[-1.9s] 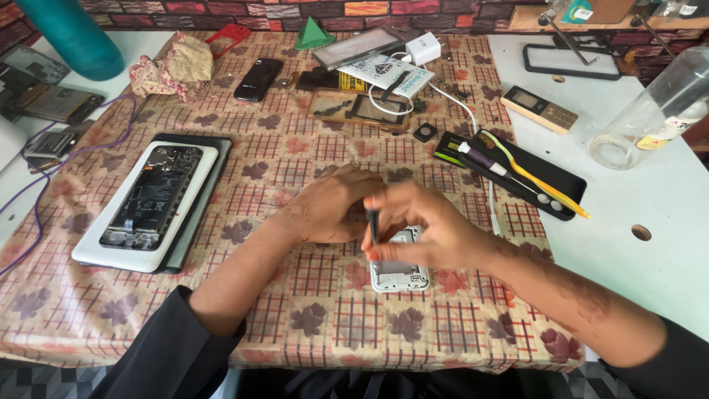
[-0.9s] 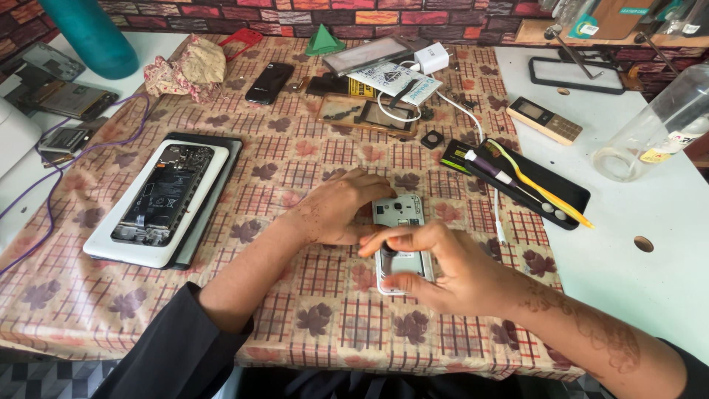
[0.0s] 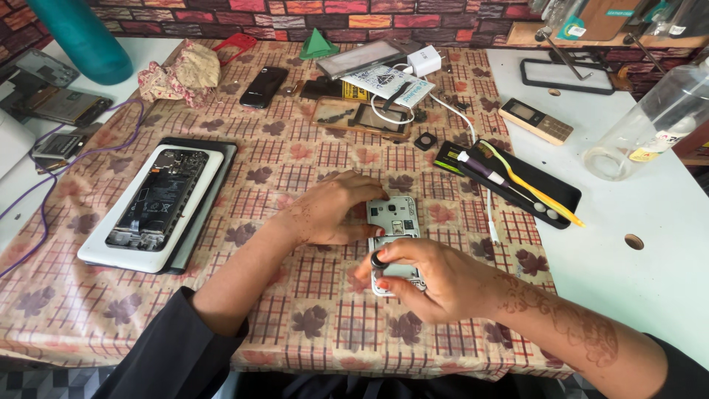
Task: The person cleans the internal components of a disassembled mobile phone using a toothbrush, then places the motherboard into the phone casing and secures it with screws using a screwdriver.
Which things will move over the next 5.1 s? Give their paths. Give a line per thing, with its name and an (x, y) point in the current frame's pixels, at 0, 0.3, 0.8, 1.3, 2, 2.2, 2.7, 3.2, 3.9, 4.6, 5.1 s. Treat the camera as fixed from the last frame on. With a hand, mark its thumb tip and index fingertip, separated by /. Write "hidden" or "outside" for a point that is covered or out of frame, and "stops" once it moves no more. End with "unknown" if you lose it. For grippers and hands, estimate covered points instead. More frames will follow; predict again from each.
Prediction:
silver precision screwdriver with black cap: (379, 265) (380, 258) (380, 261) (388, 259) (386, 268) (390, 260) (387, 254) (392, 231) (390, 221) stops
left hand: (376, 236)/(384, 196) (372, 236)/(383, 195) (374, 235)/(383, 197) (376, 235)/(384, 198) (302, 177)/(306, 171) (296, 190)/(300, 181) (316, 214)/(317, 203) (347, 248)/(350, 234) (343, 246)/(340, 228) stops
right hand: (381, 298)/(384, 255) (392, 300)/(389, 246) (380, 283)/(384, 248) (375, 289)/(389, 245) (382, 287)/(396, 263) (381, 277)/(399, 250) (377, 272)/(394, 240) (391, 243)/(407, 206) (389, 225)/(409, 203) stops

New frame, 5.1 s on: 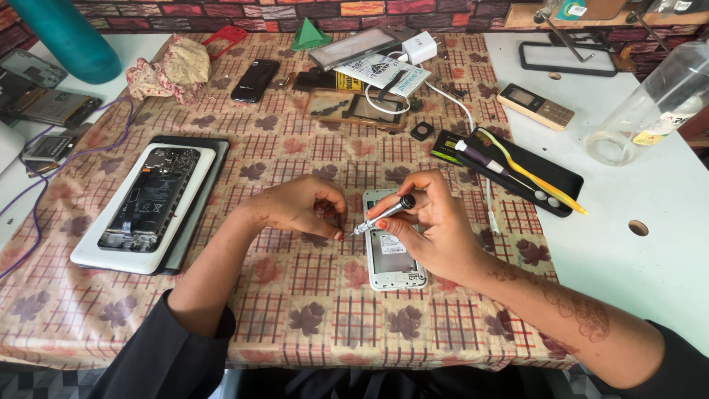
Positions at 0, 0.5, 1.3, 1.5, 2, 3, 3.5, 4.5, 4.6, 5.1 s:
silver precision screwdriver with black cap: (384, 215) (384, 214) (410, 207) (405, 208) (403, 208) (403, 209) (403, 209) (414, 235) (413, 241) (412, 245)
left hand: (338, 242)/(336, 225) (340, 240)/(336, 225) (380, 241)/(393, 201) (373, 237)/(388, 200) stops
right hand: (383, 221)/(402, 194) (383, 220)/(406, 191) (410, 216)/(402, 172) (404, 219)/(397, 175) (401, 216)/(395, 173) (400, 218)/(394, 174) (402, 217)/(394, 173) (418, 238)/(431, 213) (421, 242)/(434, 224) (421, 265)/(428, 233)

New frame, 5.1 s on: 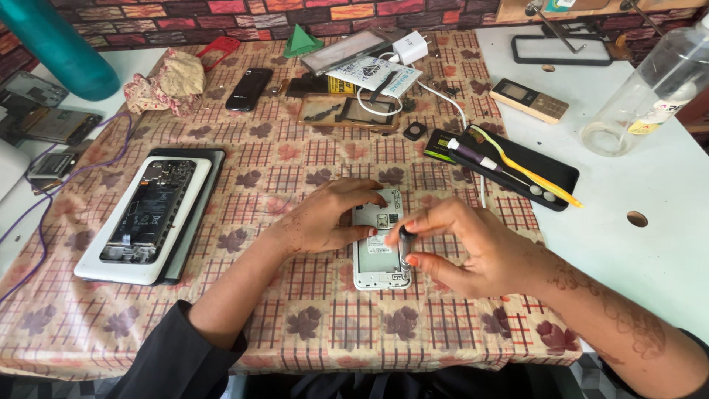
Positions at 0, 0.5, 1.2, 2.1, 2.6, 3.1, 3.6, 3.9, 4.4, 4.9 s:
right hand: (415, 265)/(419, 233) (407, 269)/(407, 226) (407, 259)/(405, 217) (401, 266)/(407, 226) (403, 259)/(404, 231) (402, 270)/(400, 232) (413, 257)/(416, 236) (414, 264)/(427, 231) (411, 266)/(418, 241) (412, 260)/(424, 223)

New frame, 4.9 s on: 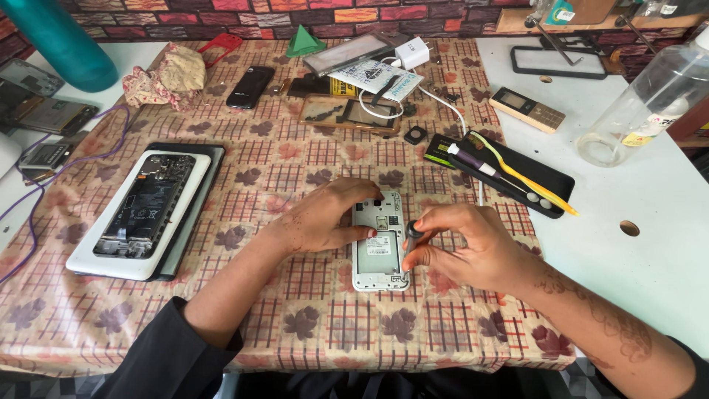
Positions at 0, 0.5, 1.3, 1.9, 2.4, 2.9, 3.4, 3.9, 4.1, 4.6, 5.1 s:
silver precision screwdriver with black cap: (411, 244) (399, 226) (437, 171) (432, 170) (432, 169) (434, 171) (435, 181) (417, 192) stops
white phone with back cover off: (379, 242) (379, 241) (370, 225) (375, 226) stops
left hand: (371, 237)/(381, 199) (368, 237)/(360, 152) (372, 263)/(376, 179) (357, 257)/(384, 196) (359, 256)/(384, 208) (358, 256)/(381, 215) (356, 257)/(374, 230) (354, 258)/(376, 231) (354, 258)/(376, 231) (354, 260)/(374, 235) (361, 263)/(377, 236)
right hand: (412, 262)/(426, 224) (401, 256)/(403, 189) (430, 185)/(454, 141) (424, 189)/(444, 141) (424, 189)/(443, 141) (426, 188)/(446, 143) (427, 197)/(459, 154) (410, 212)/(430, 166) (408, 214)/(428, 168) (405, 217)/(422, 171) (411, 214)/(422, 168)

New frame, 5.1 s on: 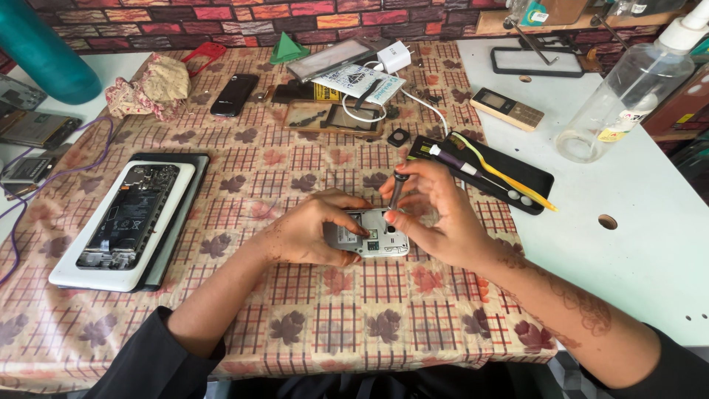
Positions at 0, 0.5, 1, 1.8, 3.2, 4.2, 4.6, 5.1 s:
silver precision screwdriver with black cap: (395, 196) (396, 197) (395, 200) (398, 195) (407, 195) (413, 197) (414, 196) (413, 190)
left hand: (348, 266)/(364, 240) (352, 271)/(368, 231) (338, 275)/(356, 209) (344, 271)/(355, 212) (355, 269)/(362, 212) (380, 250)/(381, 229) (374, 249)/(382, 234) (378, 245)/(380, 236)
right hand: (395, 216)/(403, 171) (393, 217)/(400, 170) (391, 223)/(396, 175) (402, 207)/(409, 170) (406, 203)/(414, 168) (415, 200)/(419, 165) (419, 198)/(423, 162) (421, 194)/(435, 161)

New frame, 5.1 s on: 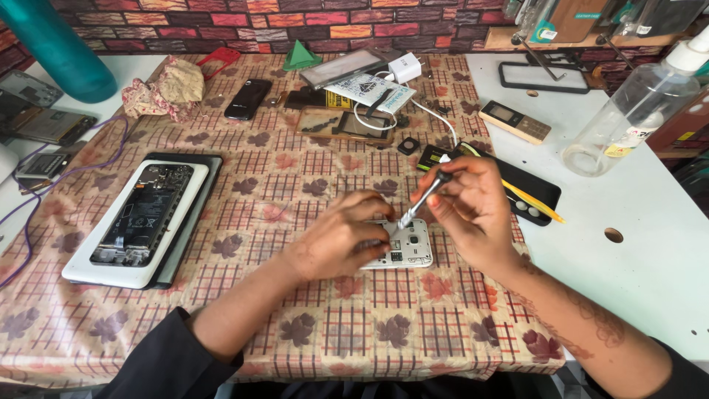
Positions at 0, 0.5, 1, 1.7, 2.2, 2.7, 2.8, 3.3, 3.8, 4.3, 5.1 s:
silver precision screwdriver with black cap: (424, 197) (413, 194) (412, 194) (409, 195) (409, 194) (409, 194) (409, 193) (403, 192) (399, 195) (394, 180) (389, 190)
left hand: (387, 250)/(389, 241) (304, 217)/(297, 225) (287, 236)/(278, 237) (290, 237)/(276, 236) (290, 243)/(287, 233) (292, 237)/(292, 227) (297, 228)/(286, 224) (364, 276)/(370, 220) stops
right hand: (432, 201)/(447, 170) (420, 197)/(433, 174) (421, 196)/(434, 176) (418, 195)/(428, 175) (416, 196)/(428, 173) (415, 195)/(428, 170) (414, 196)/(426, 170) (404, 202)/(415, 168) (393, 203)/(400, 171) (395, 194)/(403, 151) (381, 206)/(391, 162)

